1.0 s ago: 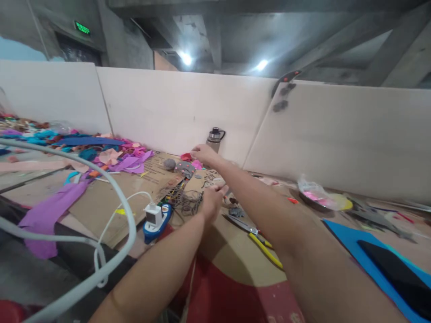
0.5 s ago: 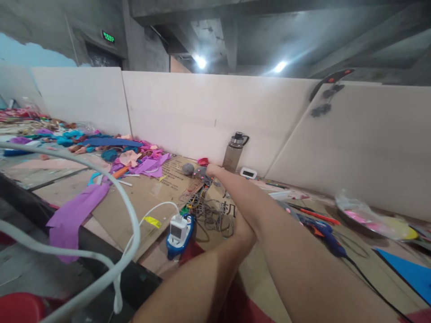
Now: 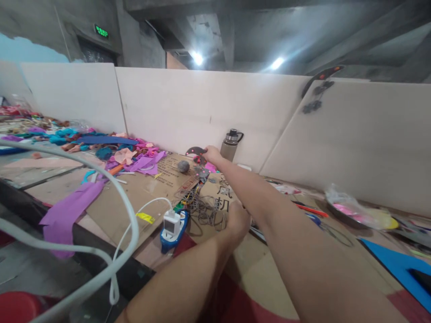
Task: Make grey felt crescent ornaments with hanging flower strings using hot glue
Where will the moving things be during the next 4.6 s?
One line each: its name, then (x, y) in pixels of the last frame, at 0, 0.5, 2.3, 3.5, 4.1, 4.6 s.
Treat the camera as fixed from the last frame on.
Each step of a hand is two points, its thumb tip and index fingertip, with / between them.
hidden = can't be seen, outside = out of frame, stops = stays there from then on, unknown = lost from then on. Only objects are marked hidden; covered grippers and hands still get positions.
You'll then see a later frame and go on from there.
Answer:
grey felt crescent ornament with flower strings: (197, 153) (239, 133) (294, 177) (315, 176) (322, 174) (314, 181)
grey felt crescent ornament with flower strings: hidden (269, 204) (289, 211) (261, 173) (282, 163) (280, 167)
left hand: (256, 202)/(258, 206) (259, 200)/(257, 206) (278, 193)/(269, 196) (249, 167)/(245, 167) (264, 156)/(267, 158) (264, 162)/(265, 163)
right hand: (200, 157)/(202, 157) (243, 130)/(245, 132) (297, 166)/(297, 172) (326, 173)/(323, 174) (332, 175)/(333, 174) (321, 178)/(323, 171)

